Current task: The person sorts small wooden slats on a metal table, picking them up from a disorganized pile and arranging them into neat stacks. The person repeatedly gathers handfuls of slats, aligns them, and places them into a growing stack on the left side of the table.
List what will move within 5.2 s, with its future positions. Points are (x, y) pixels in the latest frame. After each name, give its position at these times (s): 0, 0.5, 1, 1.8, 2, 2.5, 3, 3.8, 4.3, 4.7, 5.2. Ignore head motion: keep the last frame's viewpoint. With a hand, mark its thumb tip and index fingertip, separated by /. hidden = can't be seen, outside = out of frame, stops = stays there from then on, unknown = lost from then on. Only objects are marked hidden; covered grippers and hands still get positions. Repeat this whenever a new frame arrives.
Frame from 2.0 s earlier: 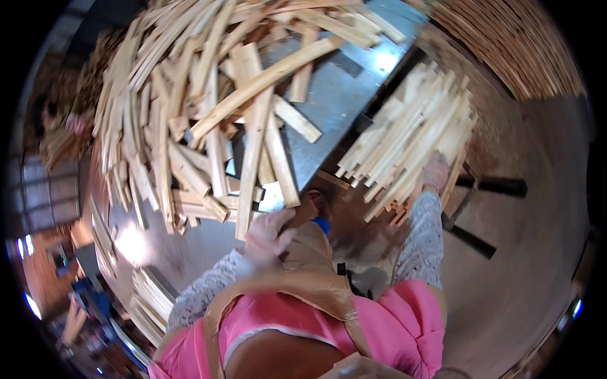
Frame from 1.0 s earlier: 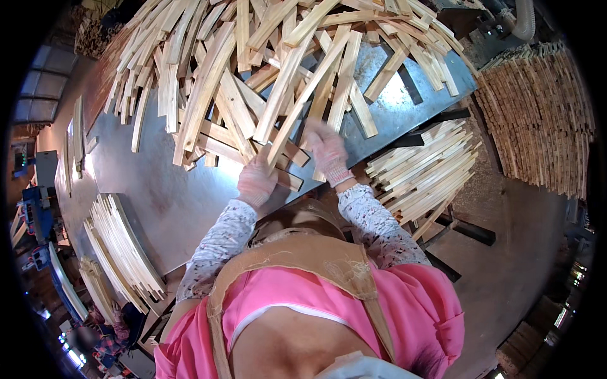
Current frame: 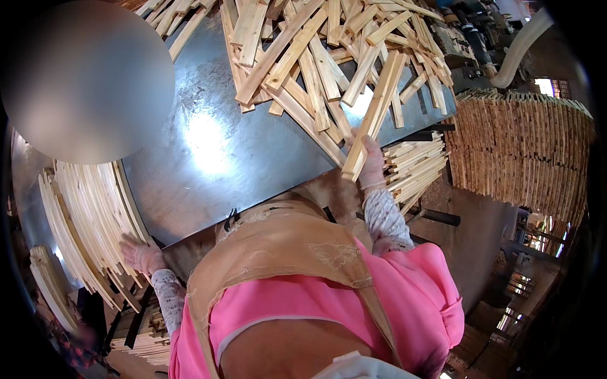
long wooden slat: (373, 114) (177, 138) (128, 166) (131, 164) (131, 164) hidden hidden hidden hidden hidden hidden
long wooden slat: (379, 116) (188, 156) hidden hidden hidden hidden hidden hidden hidden hidden hidden
yellowish wooden slat: (297, 47) (297, 47) (297, 46) (199, 96) (135, 146) (128, 170) hidden hidden hidden hidden hidden
pinkish wooden slat: (280, 49) (280, 49) (280, 49) (271, 51) (271, 53) (173, 134) (150, 163) hidden hidden hidden hidden
bundle of aligned wooden slats: (97, 218) (97, 218) (97, 218) (97, 218) (97, 218) (97, 218) (110, 230) (134, 189) (68, 139) (56, 139) (129, 220)
left hand: (147, 236)/(123, 233) (192, 152)/(194, 160) (154, 208)/(128, 203) (200, 174)/(196, 176) (162, 201)/(153, 203) (154, 213)/(146, 211) (124, 279)/(128, 282) (119, 203)/(114, 204) unknown
right hand: (363, 135)/(354, 130) (206, 172)/(213, 168) (271, 75)/(287, 60) (276, 50)/(277, 51) (269, 41)/(269, 42) (161, 129)/(167, 119) (137, 164)/(141, 147) (148, 132)/(153, 112) unknown

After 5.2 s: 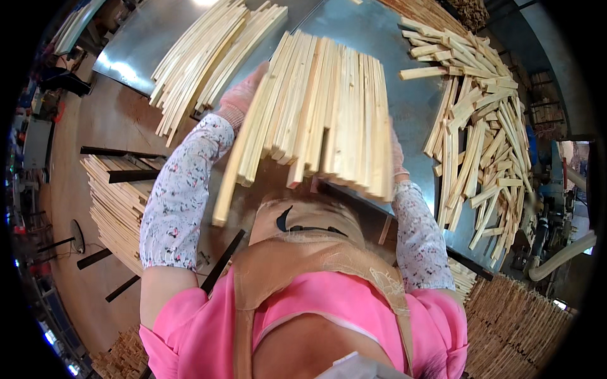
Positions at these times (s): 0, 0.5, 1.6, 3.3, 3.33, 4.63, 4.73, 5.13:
bundle of aligned wooden slats: (322, 114) (308, 98) (312, 91) (306, 95) stops
pale wooden slat: hidden hidden hidden (454, 178) (454, 178) (346, 102) (331, 99) (328, 103)
pale wooden slat: hidden hidden hidden hidden hidden (352, 128) (328, 107) (332, 108)
left hand: (266, 87)/(273, 74) (247, 96)/(244, 80) (275, 101)/(263, 75) (257, 123)/(238, 92) (258, 121)/(241, 89) (333, 154)/(319, 140) (317, 159)/(306, 139) (305, 168)/(307, 144)
right hand: (377, 136)/(379, 132) (337, 139)/(343, 135) (345, 43)/(350, 39) (382, 137)/(393, 125) (401, 147)/(415, 136) (357, 124)/(357, 123) (330, 126)/(338, 122) (428, 145)/(442, 135)

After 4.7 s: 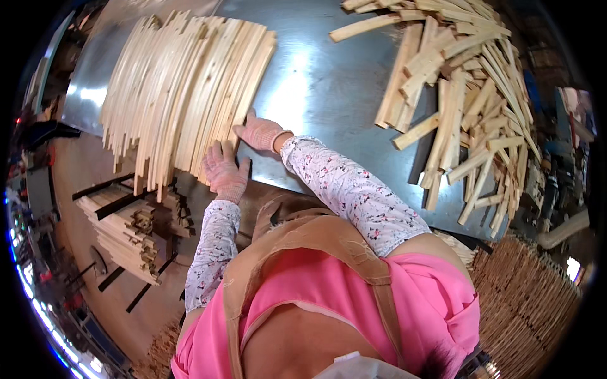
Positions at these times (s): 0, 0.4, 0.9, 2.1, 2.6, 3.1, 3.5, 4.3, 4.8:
splintered wooden slat: (396, 76) (402, 69) (263, 120) (221, 185) (240, 251) (234, 324) (226, 299) hidden hidden
pale wooden slat: hidden hidden (405, 75) (391, 84) (391, 84) (391, 84) (391, 84) (387, 81) (275, 88)
left hand: (246, 160)/(230, 142) (240, 169)/(233, 147) (259, 162)/(253, 150) (247, 237)/(232, 220) (278, 279)/(258, 272) (250, 304)/(247, 307) (225, 297)/(232, 299) (253, 200)/(249, 192) (258, 140)/(246, 121)
right hand: (246, 124)/(263, 112) (379, 110)/(396, 94) (404, 128)/(415, 117) (219, 149)/(233, 156) (217, 209)/(228, 211) (277, 231)/(272, 215) (328, 208)/(326, 196) (369, 135)/(380, 123) (303, 133)/(306, 122)

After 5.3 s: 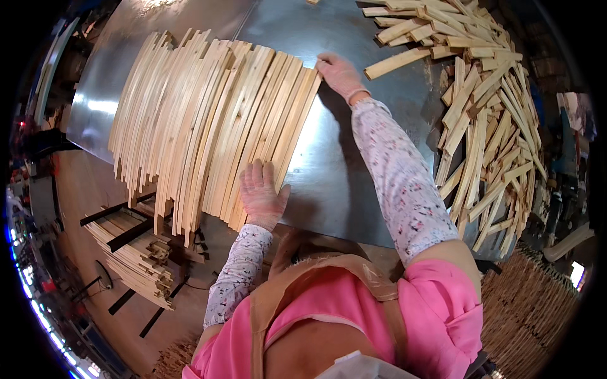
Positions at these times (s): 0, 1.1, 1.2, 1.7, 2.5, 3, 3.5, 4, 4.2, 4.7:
pale wooden slat: hidden (464, 117) (463, 117) (434, 147) (291, 137) (282, 161) hidden hidden hidden hidden
pinkish wooden slat: hidden hidden hidden (420, 144) (429, 146) (429, 134) (302, 168) hidden hidden hidden
pale wooden slat: hidden (486, 117) (486, 117) (486, 117) (476, 111) (354, 134) (278, 178) (278, 178) hidden hidden
long knotty wooden slat: hidden (477, 162) (477, 162) (477, 162) (477, 162) (477, 162) (478, 167) (479, 172) (478, 165) (430, 188)
pale wooden slat: hidden hidden hidden hidden hidden hidden hidden (468, 171) (468, 171) (438, 197)
left hand: (285, 188)/(269, 164) (361, 159)/(354, 134) (401, 158)/(397, 131) (415, 168)/(407, 168) (285, 167)/(267, 143) (345, 182)/(322, 179) (292, 171)/(278, 146) (216, 189)/(192, 168) (294, 171)/(279, 143) (435, 203)/(429, 206)
right hand: (319, 62)/(319, 58) (440, 134)/(463, 131) (436, 131)/(459, 128) (401, 206)/(396, 192) (446, 134)/(467, 126) (406, 180)/(420, 168) (380, 170)/(369, 156) (446, 199)/(467, 191) (453, 198)/(476, 188) (402, 231)/(401, 220)

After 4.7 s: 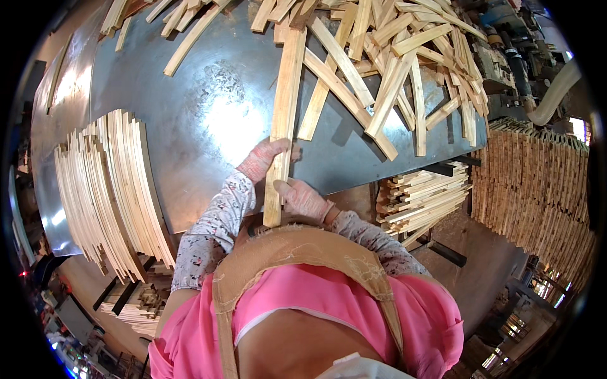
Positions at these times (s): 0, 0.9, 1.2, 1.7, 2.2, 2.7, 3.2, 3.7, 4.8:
long knotty wooden slat: (284, 123) (164, 194) (164, 194) (164, 194) hidden hidden hidden hidden hidden
pale wooden slat: (292, 128) (283, 138) (214, 157) (195, 164) (142, 204) (135, 196) hidden hidden hidden
pinkish wooden slat: hidden (281, 89) (250, 87) (228, 136) (152, 164) hidden hidden hidden hidden
yellowish wooden slat: hidden hidden hidden hidden hidden hidden (147, 231) (136, 216) (125, 222)
pale wooden slat: hidden hidden hidden hidden hidden hidden (212, 173) (223, 135) (186, 164)
left hand: (285, 138)/(294, 142) (225, 197)/(214, 184) (238, 192)/(246, 188) (201, 195)/(211, 192) (164, 226)/(167, 214) (138, 217)/(132, 217) (134, 235)/(117, 230) (207, 255)/(201, 248) (195, 256)/(180, 249)
right hand: (275, 186)/(278, 173) (283, 141)/(294, 118) (245, 149)/(255, 143) (238, 193)/(251, 177) (176, 210)/(176, 202) (146, 175)/(136, 153) (169, 187)/(182, 181) (187, 166)/(194, 166) (172, 201)/(178, 188)

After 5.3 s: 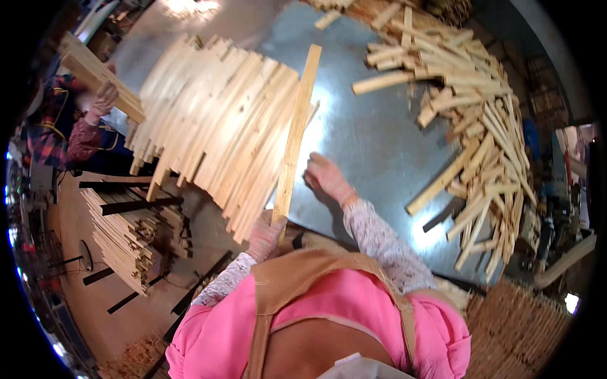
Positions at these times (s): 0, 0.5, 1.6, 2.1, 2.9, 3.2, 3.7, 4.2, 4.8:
yellowish wooden slat: (298, 133) (242, 4) outside stops
yellowish wooden slat: hidden hidden (410, 181) (331, 156) (286, 171) (286, 171) (286, 171) hidden hidden
yellowish wooden slat: hidden hidden (478, 159) (474, 156) (416, 192) (307, 159) (282, 171) (282, 171) hidden
pale wooden slat: hidden hidden (472, 207) (472, 207) (463, 214) (458, 214) (398, 196) (317, 162) (291, 171)
long wooden slat: hidden hidden (491, 216) (491, 216) (477, 215) (461, 226) (405, 221) (358, 191) (299, 173)
left hand: (282, 219)/(280, 214) (218, 27)/(215, 29) (404, 190)/(397, 193) (300, 203)/(292, 191) (411, 210)/(407, 208) (301, 208)/(292, 196) (370, 222)/(363, 217) (289, 213)/(278, 199) (268, 225)/(264, 197)
right hand: (311, 171)/(309, 169) (334, 186)/(329, 183) (435, 173)/(443, 171) (451, 174)/(466, 177) (459, 210)/(474, 216) (433, 229)/(437, 224) (372, 233)/(365, 224) (341, 210)/(343, 206) (327, 202)/(327, 189)

